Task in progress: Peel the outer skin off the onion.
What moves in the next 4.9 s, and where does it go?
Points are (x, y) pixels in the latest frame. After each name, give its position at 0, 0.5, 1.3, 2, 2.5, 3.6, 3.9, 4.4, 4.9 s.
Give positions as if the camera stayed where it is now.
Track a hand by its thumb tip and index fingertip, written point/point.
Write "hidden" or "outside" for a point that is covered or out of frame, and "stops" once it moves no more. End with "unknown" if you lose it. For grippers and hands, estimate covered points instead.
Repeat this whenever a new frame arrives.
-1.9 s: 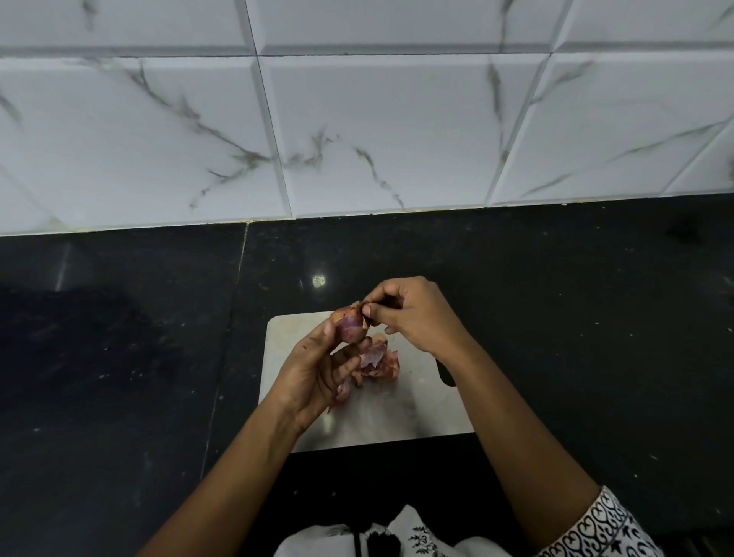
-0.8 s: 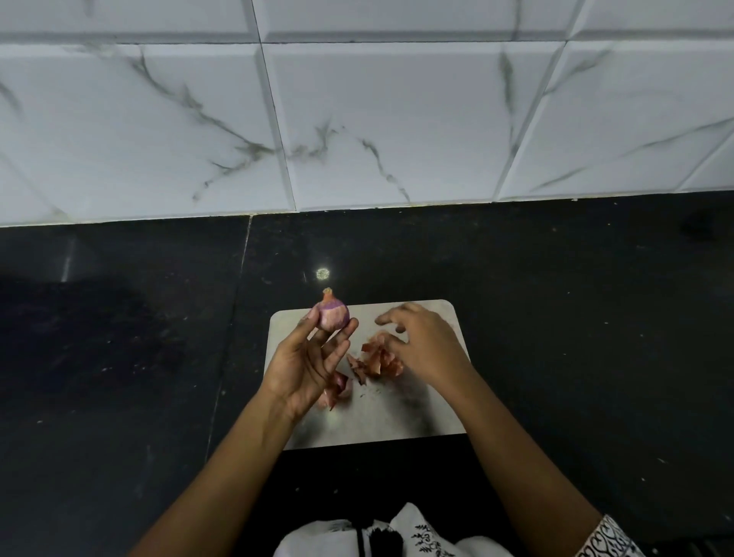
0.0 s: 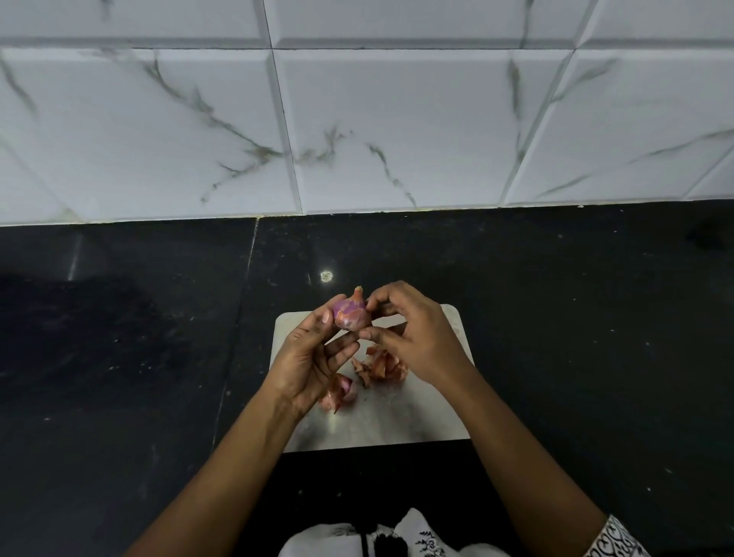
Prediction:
small red onion: (351, 314) (351, 310) (351, 310) (333, 306) (347, 314) (345, 315) (346, 317) (337, 317) (345, 316)
left hand: (338, 320)/(352, 301) (346, 312)/(346, 299) (349, 314)/(349, 305) (317, 308)/(341, 299) (331, 313)/(347, 307) (328, 313)/(353, 311) (332, 315)/(353, 316) (327, 317)/(353, 312) (332, 316)/(358, 306)
right hand: (358, 331)/(368, 314) (359, 327)/(363, 302) (360, 325)/(365, 314) (381, 327)/(382, 317) (365, 327)/(359, 299) (359, 322)/(354, 282) (363, 317)/(359, 312) (384, 340)/(379, 327) (356, 324)/(362, 298)

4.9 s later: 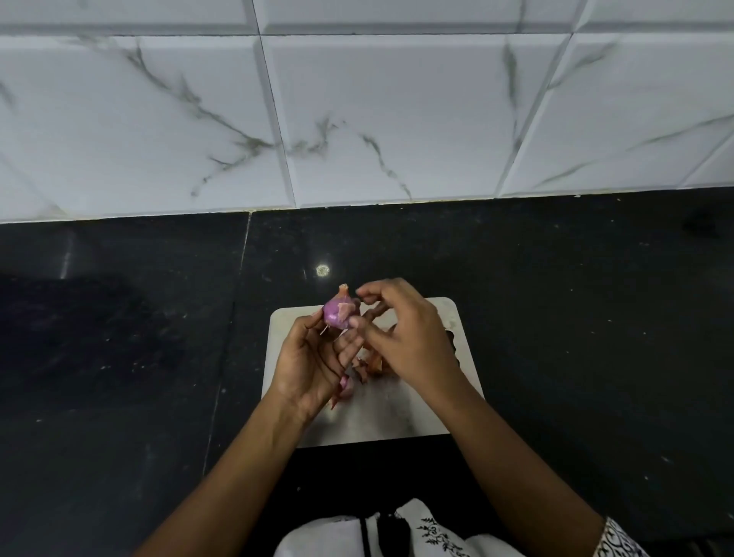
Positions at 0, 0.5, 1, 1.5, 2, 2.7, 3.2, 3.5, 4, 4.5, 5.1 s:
small red onion: (341, 311) (342, 310) (333, 308) (348, 316) (345, 307) (348, 318) (355, 324) (352, 322) (347, 319) (348, 327) (355, 336)
left hand: (327, 311)/(354, 301) (331, 312)/(353, 300) (320, 311)/(344, 303) (332, 308)/(353, 306) (328, 306)/(344, 304) (330, 311)/(358, 313) (331, 304)/(361, 316) (328, 301)/(363, 314) (324, 303)/(357, 314) (317, 305)/(354, 292) (359, 346)/(361, 309)
right hand: (351, 319)/(358, 293) (340, 328)/(349, 303) (375, 346)/(375, 329) (349, 318)/(342, 300) (356, 306)/(361, 303) (390, 319)/(382, 315) (364, 319)/(349, 302) (366, 315)/(365, 310) (374, 317)/(371, 315) (376, 347)/(369, 332) (372, 319)/(370, 319)

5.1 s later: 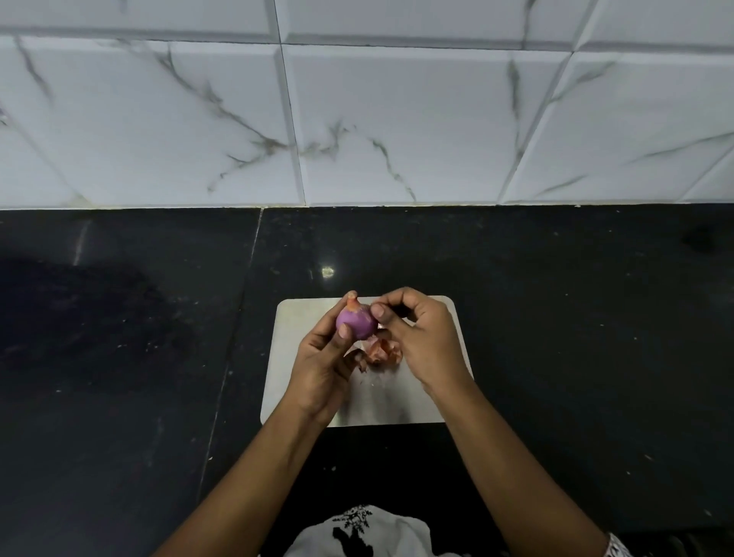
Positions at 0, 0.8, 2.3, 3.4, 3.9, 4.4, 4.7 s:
small red onion: (357, 320) (339, 317) (350, 319) (347, 313) (349, 309) (348, 306) (351, 298)
left hand: (359, 327)/(363, 297) (352, 341)/(339, 296) (352, 339)/(358, 299) (350, 333)/(357, 292) (337, 299)/(353, 289) (344, 313)/(352, 293) (347, 308)/(352, 287)
right hand: (373, 307)/(371, 307) (375, 322)/(369, 317) (369, 321)/(367, 322) (366, 304)/(363, 311) (363, 298)/(360, 298) (367, 294)/(361, 295) (374, 293)/(369, 292)

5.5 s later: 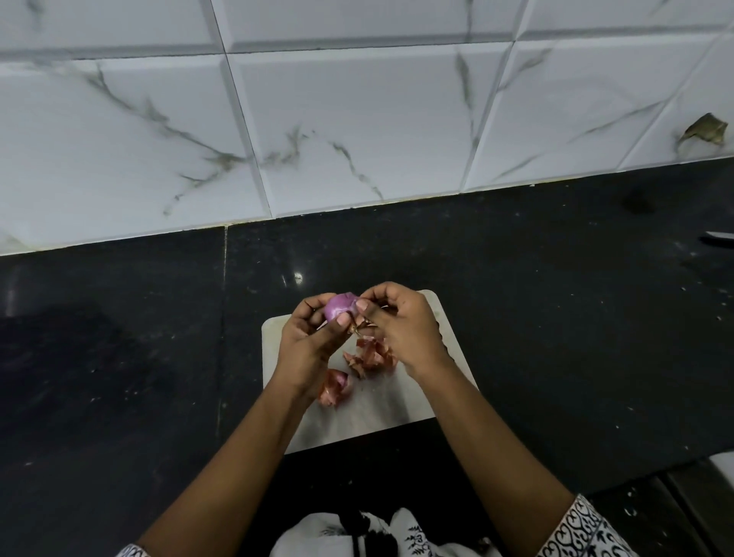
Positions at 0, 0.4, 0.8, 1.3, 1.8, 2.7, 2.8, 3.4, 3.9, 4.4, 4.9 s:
left hand: (355, 318)/(342, 297) (344, 313)/(345, 290) (351, 322)/(355, 297) (357, 325)/(348, 291) (347, 325)/(348, 292) (343, 309)/(352, 290) (340, 303)/(352, 285) (348, 301)/(367, 285) (338, 300)/(362, 295) (323, 307)/(345, 306) (347, 308)/(347, 300)
right hand: (357, 302)/(356, 300) (365, 304)/(363, 304) (361, 297)/(360, 299) (359, 306)/(356, 301) (361, 300)/(357, 297) (368, 284)/(363, 282) (372, 284)/(365, 282) (397, 282)/(387, 279) (394, 275)/(384, 273) (368, 339)/(374, 323) (347, 307)/(349, 283)

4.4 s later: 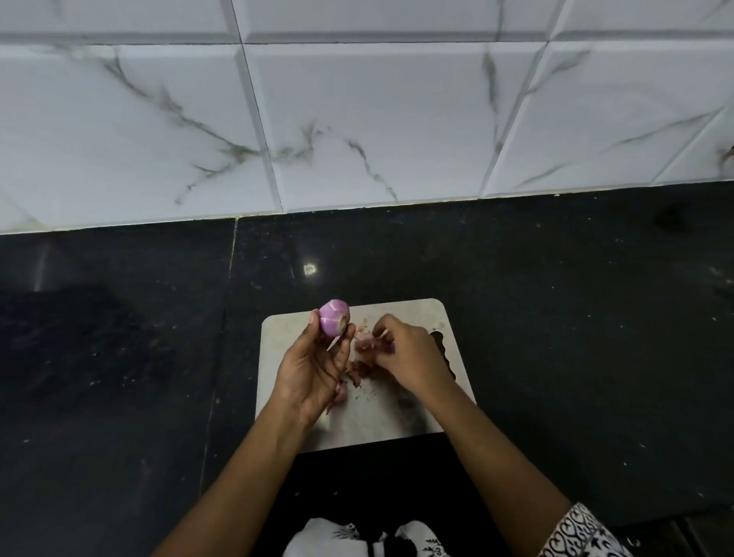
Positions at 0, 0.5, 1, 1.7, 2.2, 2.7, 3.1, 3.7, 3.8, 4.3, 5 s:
small red onion: (334, 317) (337, 318) (338, 323) (342, 329) (339, 328) (340, 327) (344, 330) (318, 332) (320, 330) (338, 329) (348, 333)
left hand: (320, 313)/(344, 312) (342, 318)/(346, 307) (339, 328)/(346, 309) (338, 332)/(348, 306) (342, 331)/(346, 309) (344, 334)/(342, 306) (344, 338)/(353, 311) (314, 328)/(345, 320) (314, 326)/(341, 314) (349, 339)/(342, 306) (360, 352)/(352, 313)
right hand: (366, 348)/(374, 331) (344, 316)/(349, 290) (345, 331)/(354, 316) (372, 324)/(370, 306) (349, 325)/(347, 303) (349, 342)/(365, 331) (357, 322)/(360, 332) (367, 342)/(368, 330) (367, 335)/(368, 327) (352, 326)/(344, 306) (374, 319)/(372, 313)

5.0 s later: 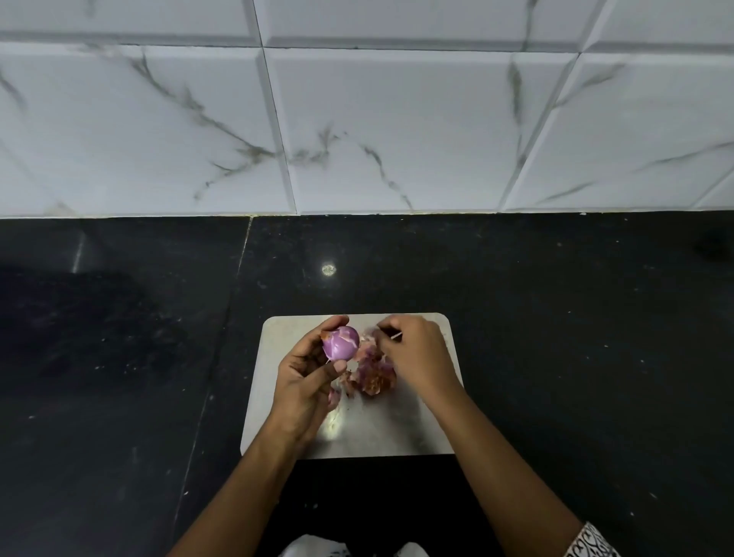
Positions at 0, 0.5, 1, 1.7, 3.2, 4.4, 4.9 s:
small red onion: (341, 343) (335, 341) (344, 343) (337, 342) (330, 342) (330, 338) (323, 339)
left hand: (351, 364)/(346, 323) (344, 353)/(336, 321) (351, 356)/(345, 325) (356, 357)/(340, 321) (334, 353)/(338, 322) (327, 347)/(347, 327) (309, 335)/(342, 334)
right hand: (371, 331)/(370, 324) (366, 337)/(358, 319) (358, 330)/(352, 319) (344, 341)/(343, 328) (335, 339)/(337, 310) (365, 313)/(362, 315) (363, 344)/(354, 318)

